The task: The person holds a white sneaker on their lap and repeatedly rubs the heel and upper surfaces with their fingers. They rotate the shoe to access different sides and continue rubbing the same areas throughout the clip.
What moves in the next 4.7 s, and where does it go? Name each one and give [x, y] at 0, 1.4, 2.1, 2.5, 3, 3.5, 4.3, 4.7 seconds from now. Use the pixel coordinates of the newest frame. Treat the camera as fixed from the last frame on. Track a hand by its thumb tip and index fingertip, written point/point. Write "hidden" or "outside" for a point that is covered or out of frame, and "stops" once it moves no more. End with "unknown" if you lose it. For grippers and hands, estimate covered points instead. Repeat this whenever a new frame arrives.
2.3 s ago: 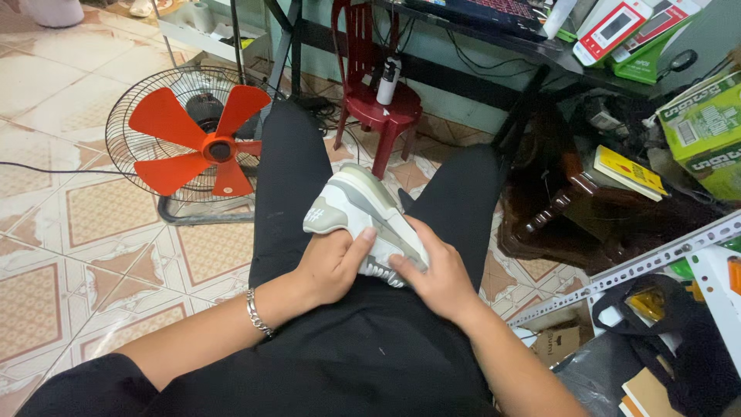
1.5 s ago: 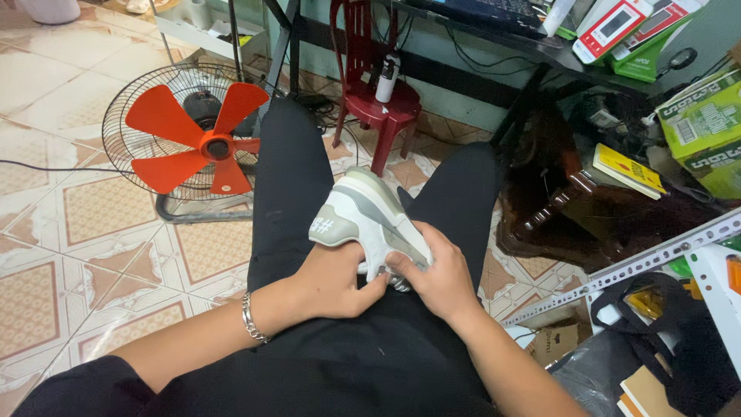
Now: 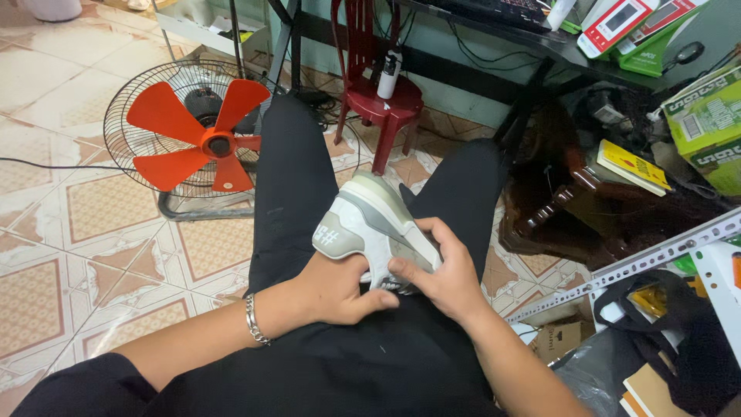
white and grey sneaker: [377, 232] [378, 232] [379, 237] [378, 238] [386, 255] [395, 238] [424, 238] [433, 239]
left hand: [394, 274]/[374, 280] [419, 320]/[393, 278] [422, 330]/[407, 280] [426, 314]/[393, 288] [400, 302]/[366, 308] [394, 293]/[389, 277] [384, 257]/[373, 277] [382, 304]/[394, 294]
right hand: [390, 262]/[409, 231] [376, 245]/[400, 222] [370, 264]/[394, 205] [386, 246]/[394, 202] [410, 281]/[404, 212] [404, 259]/[458, 203] [434, 264]/[439, 265] [441, 263]/[443, 269]

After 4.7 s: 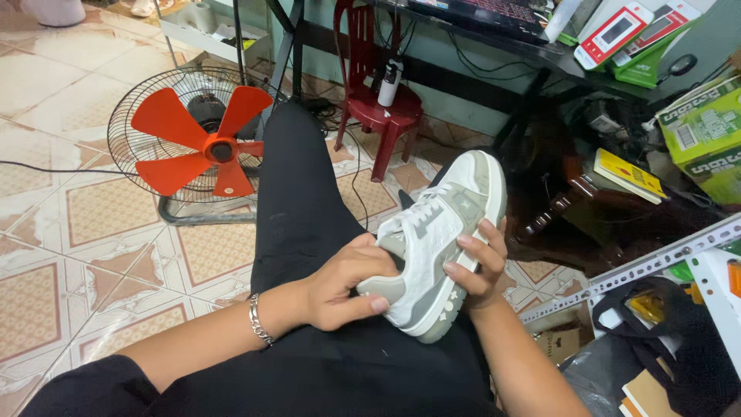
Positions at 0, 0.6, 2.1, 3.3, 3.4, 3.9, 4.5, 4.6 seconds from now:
left hand: [389, 307]/[399, 297] [405, 316]/[402, 277] [395, 281]/[388, 283] [392, 278]/[388, 281] [389, 283]/[385, 283] [369, 259]/[385, 264] [391, 270]/[390, 242] [391, 276]/[390, 245]
right hand: [445, 267]/[447, 272] [438, 260]/[442, 253] [431, 258]/[420, 253] [416, 277]/[410, 280] [418, 279]/[410, 282] [422, 284]/[414, 283] [429, 294]/[417, 292] [431, 296]/[417, 293]

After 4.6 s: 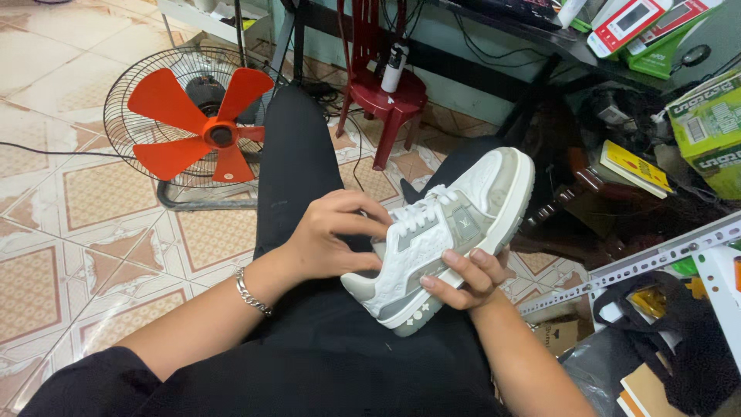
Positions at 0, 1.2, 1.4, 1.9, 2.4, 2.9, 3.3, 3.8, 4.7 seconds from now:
white and grey sneaker: [441, 236] [438, 230] [436, 229] [446, 224] [446, 222] [448, 197] [457, 216] [434, 226] [402, 208]
left hand: [397, 269]/[396, 238] [364, 191]/[356, 195] [376, 215]/[367, 254] [399, 263]/[392, 267] [405, 268]/[409, 219] [405, 260]/[404, 227] [410, 270]/[402, 244] [377, 206]/[377, 231] [370, 203]/[375, 200]
right hand: [435, 289]/[421, 286] [428, 273]/[413, 281] [430, 267]/[412, 267] [440, 260]/[423, 258] [443, 257]/[424, 253] [460, 248]/[527, 186] [421, 257]/[444, 212] [405, 258]/[464, 191] [447, 226]/[491, 180]

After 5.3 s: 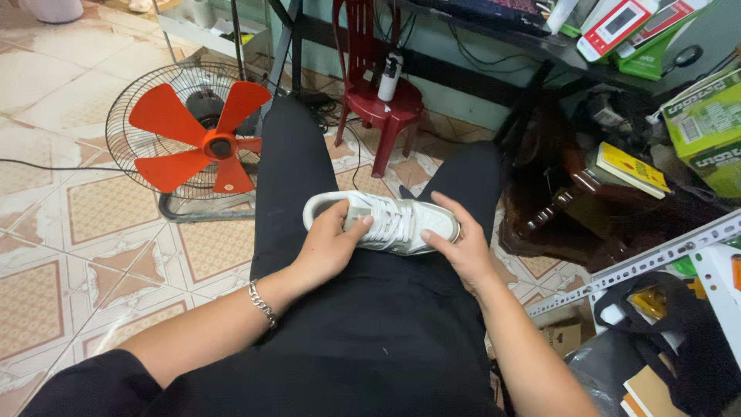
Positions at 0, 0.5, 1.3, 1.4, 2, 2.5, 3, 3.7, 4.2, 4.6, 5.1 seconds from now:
right hand: [420, 237]/[435, 197] [430, 226]/[428, 205] [431, 223]/[427, 209] [425, 231]/[426, 210] [415, 234]/[425, 210] [421, 233]/[425, 209] [420, 229]/[425, 207] [421, 227]/[423, 213] [429, 226]/[420, 214] [433, 220]/[430, 227] [417, 229]/[419, 215]

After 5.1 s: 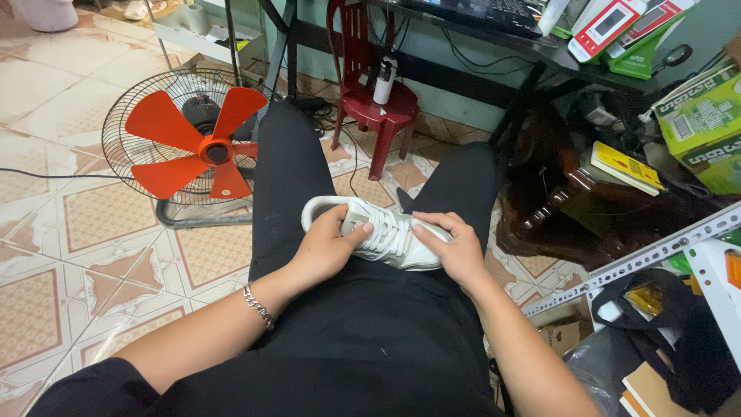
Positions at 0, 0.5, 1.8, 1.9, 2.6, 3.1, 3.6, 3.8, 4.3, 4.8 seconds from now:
white and grey sneaker: [379, 233] [377, 232] [377, 232] [377, 231] [374, 227] [365, 212] [382, 221] stops
left hand: [376, 226]/[369, 218] [374, 225]/[369, 218] [373, 222]/[367, 216] [374, 224]/[368, 217] [360, 218]/[358, 214] [340, 203]/[342, 202] [356, 205]/[358, 201] [359, 208]/[358, 204] [366, 214]/[363, 209] [363, 213]/[359, 208]
right hand: [414, 230]/[416, 216] [413, 240]/[413, 217] [409, 235]/[416, 217] [410, 233]/[413, 214] [423, 221]/[422, 208] [422, 231]/[432, 193] [435, 224]/[453, 186] [414, 236]/[448, 199] [415, 235]/[445, 199] [413, 239]/[440, 196]

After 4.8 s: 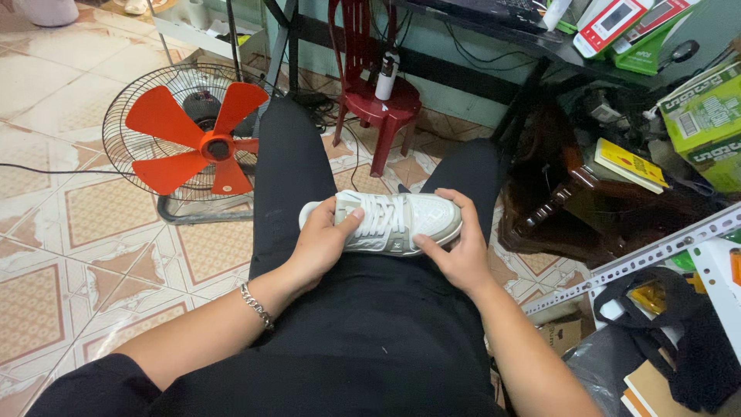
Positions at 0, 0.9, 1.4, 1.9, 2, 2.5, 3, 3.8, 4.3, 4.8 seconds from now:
left hand: [365, 210]/[361, 206] [359, 216]/[350, 212] [350, 211]/[323, 185] [349, 210]/[359, 180] [353, 213]/[361, 181] [359, 213]/[351, 178] [357, 216]/[355, 179] [359, 215]/[362, 185] stops

